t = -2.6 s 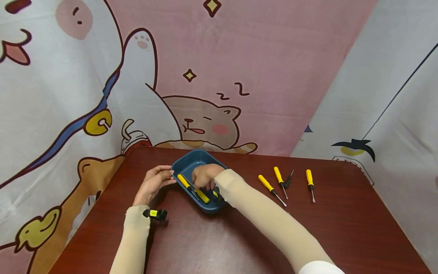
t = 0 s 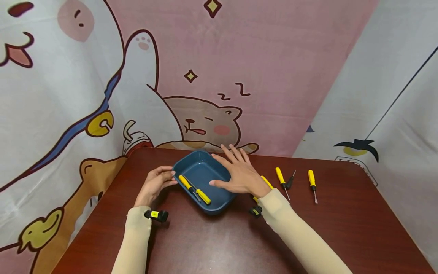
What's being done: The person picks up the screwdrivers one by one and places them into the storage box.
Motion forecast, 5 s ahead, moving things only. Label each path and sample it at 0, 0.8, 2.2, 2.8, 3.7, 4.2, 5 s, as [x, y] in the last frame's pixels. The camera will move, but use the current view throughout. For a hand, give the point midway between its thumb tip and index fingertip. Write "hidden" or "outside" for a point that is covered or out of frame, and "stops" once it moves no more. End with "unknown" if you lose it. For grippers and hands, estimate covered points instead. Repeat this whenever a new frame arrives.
right hand: [217, 169] [243, 162] [285, 158] [308, 163] [317, 175] [317, 177] [319, 179]

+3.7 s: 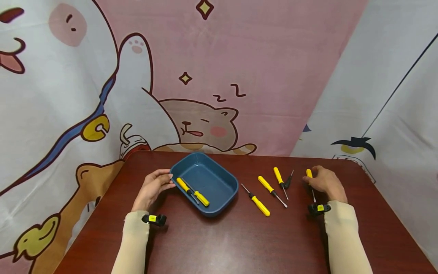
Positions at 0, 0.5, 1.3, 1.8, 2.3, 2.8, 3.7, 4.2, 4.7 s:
yellow-handled flathead screwdriver: [311, 181] [310, 182] [311, 181] [310, 178] [308, 174] [305, 171] [295, 167] [286, 166] [277, 167]
right hand: [315, 174] [315, 176] [317, 178] [316, 174] [313, 170] [309, 167] [298, 163] [289, 163] [278, 164]

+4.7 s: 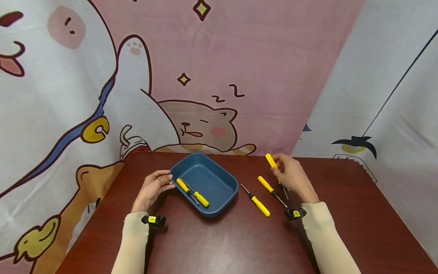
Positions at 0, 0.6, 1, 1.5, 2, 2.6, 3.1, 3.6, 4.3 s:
yellow-handled flathead screwdriver: [276, 167] [265, 169] [259, 171] [253, 173] [247, 172] [238, 171] [231, 170] [222, 171] [211, 174]
right hand: [278, 164] [267, 168] [261, 170] [255, 172] [248, 172] [240, 172] [232, 170] [224, 171] [211, 173]

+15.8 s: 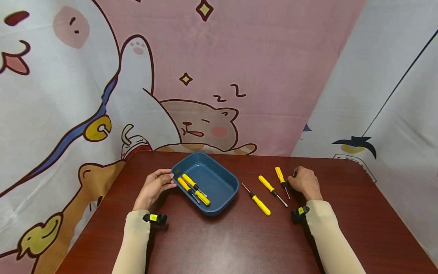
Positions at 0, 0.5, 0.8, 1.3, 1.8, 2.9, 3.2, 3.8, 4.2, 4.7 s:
small black screwdriver: [294, 176] [294, 176] [293, 175] [292, 173] [289, 171] [276, 166] [270, 166] [261, 167] [256, 167] [254, 166]
right hand: [298, 178] [299, 181] [298, 178] [298, 174] [295, 171] [281, 168] [275, 168] [266, 168] [260, 168] [257, 167]

